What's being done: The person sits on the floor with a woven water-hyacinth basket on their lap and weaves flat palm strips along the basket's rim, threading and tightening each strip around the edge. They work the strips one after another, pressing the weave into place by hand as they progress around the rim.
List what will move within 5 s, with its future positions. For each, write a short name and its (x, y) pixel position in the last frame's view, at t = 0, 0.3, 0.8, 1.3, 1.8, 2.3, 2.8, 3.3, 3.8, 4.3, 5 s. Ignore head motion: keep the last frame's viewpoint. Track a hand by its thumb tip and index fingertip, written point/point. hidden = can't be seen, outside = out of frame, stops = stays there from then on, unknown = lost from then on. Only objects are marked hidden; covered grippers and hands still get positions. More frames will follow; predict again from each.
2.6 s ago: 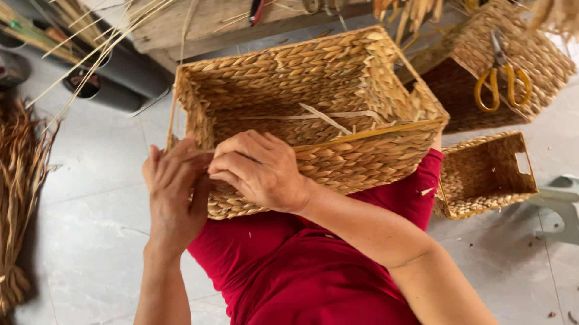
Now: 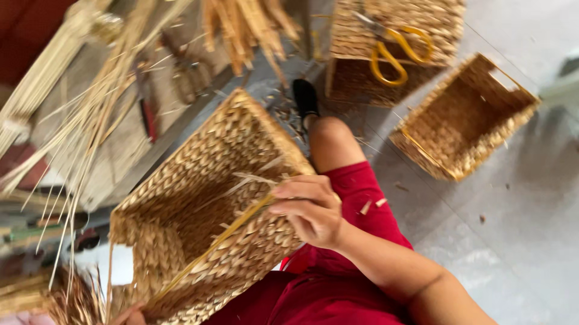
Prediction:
large woven water-hyacinth basket: (210, 217) (216, 211) (225, 209) (210, 209) (201, 216) (210, 214) (196, 243) (196, 243) (196, 243) (209, 221) (211, 217)
flat pale palm strip: (256, 180) (256, 180) (256, 180) (256, 180) (299, 170) (266, 160) (340, 151) (308, 185) (271, 234) (206, 248) (201, 256)
right hand: (281, 201)/(274, 207) (313, 190)/(311, 193) (364, 100)/(363, 94) (350, 79)/(348, 85) (290, 184)/(288, 184) (231, 117)/(224, 118) (539, 92)/(508, 97) (435, 163)/(432, 160) (267, 254)/(262, 237) (241, 219)/(237, 215) (218, 248)/(207, 244)

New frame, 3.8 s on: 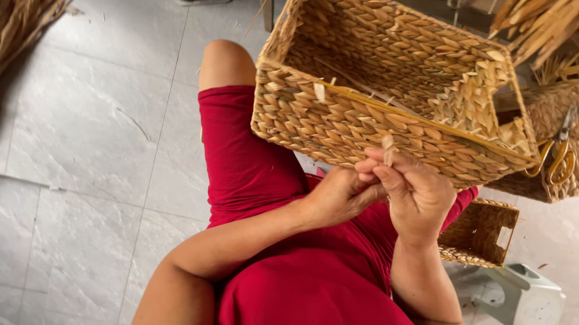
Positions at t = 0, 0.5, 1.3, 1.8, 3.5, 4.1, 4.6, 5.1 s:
flat pale palm strip: (388, 155) (358, 103) (359, 105) (337, 79) hidden hidden (356, 38) (347, 45)
left hand: (393, 192)/(394, 186) (316, 80)/(326, 68) (325, 89)/(325, 83) (326, 85)/(322, 80) (325, 87)/(318, 87) (326, 84)/(318, 84) (329, 84)/(317, 85) (316, 102)/(315, 88)
right hand: (385, 165)/(384, 150) (377, 117)/(387, 113) (349, 113)/(362, 101) (337, 86)/(347, 76) unknown

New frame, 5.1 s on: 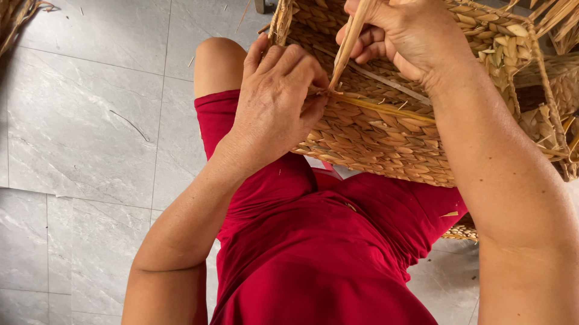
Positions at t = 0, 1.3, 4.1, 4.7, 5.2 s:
large woven water-hyacinth basket: (405, 90) (413, 79) (407, 87) (414, 85) (410, 81)
flat pale palm strip: (353, 34) (367, 189) (365, 36) (349, 29) (347, 193)
left hand: (320, 98)/(319, 85) (333, 74)/(319, 81) (332, 99)/(325, 79) (334, 74)/(320, 82) (339, 69)/(323, 80)
right hand: outside/(340, 7) (383, 182)/(393, 160) outside (356, 136)/(346, 146) (343, 148)/(335, 137)

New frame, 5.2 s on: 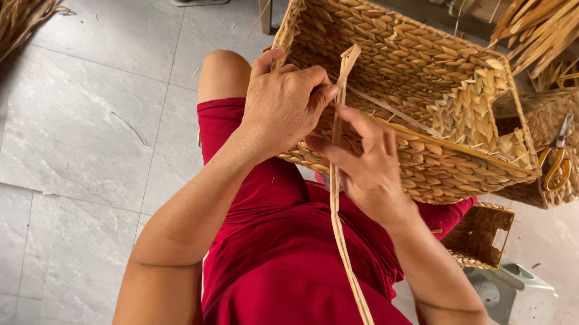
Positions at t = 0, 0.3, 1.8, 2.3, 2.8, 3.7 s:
flat pale palm strip: (336, 203) (343, 204) hidden hidden (367, 51) (335, 207)
left hand: (334, 86)/(319, 95) (336, 84)/(327, 83) (337, 101)/(332, 100) (336, 118)/(326, 107) (332, 113)/(326, 98) (332, 92)/(321, 98)
right hand: (334, 160)/(327, 148) (377, 270)/(355, 244) unknown

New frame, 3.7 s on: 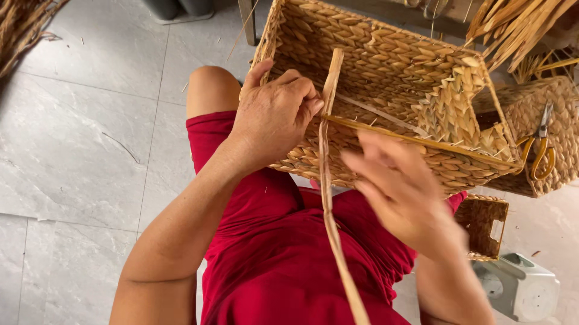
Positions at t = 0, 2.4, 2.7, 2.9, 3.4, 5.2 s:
large woven water-hyacinth basket: (380, 101) (377, 109) (381, 109) (380, 107) (328, 100) (378, 108)
flat pale palm strip: (329, 212) hidden (379, 69) (360, 61) (308, 63) (374, 55)
left hand: (318, 100)/(308, 107) (321, 124)/(313, 107) (323, 129)/(320, 102) (328, 117)/(320, 108) (260, 96)/(255, 88) (331, 109)/(326, 111)

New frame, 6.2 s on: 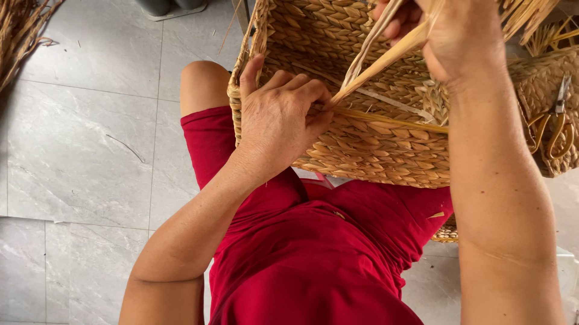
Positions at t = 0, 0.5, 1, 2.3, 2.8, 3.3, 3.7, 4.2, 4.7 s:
flat pale palm strip: (389, 56) (376, 58) (356, 54) (420, 138) (375, 40) (401, 59) (389, 65) (372, 57) (363, 214)
left hand: (331, 111)/(324, 103) (326, 105)/(323, 101) (318, 97)/(310, 104) (321, 101)/(331, 101) (339, 108)/(332, 103) (335, 115)/(327, 108) (334, 117)/(333, 97) (339, 96)/(325, 98) (340, 94)/(324, 99)
right hand: outside (358, 46)/(351, 57) (336, 154)/(342, 164) outside/(576, 135) outside outside (359, 33)/(355, 26) (342, 143)/(342, 141) (345, 158)/(340, 146)

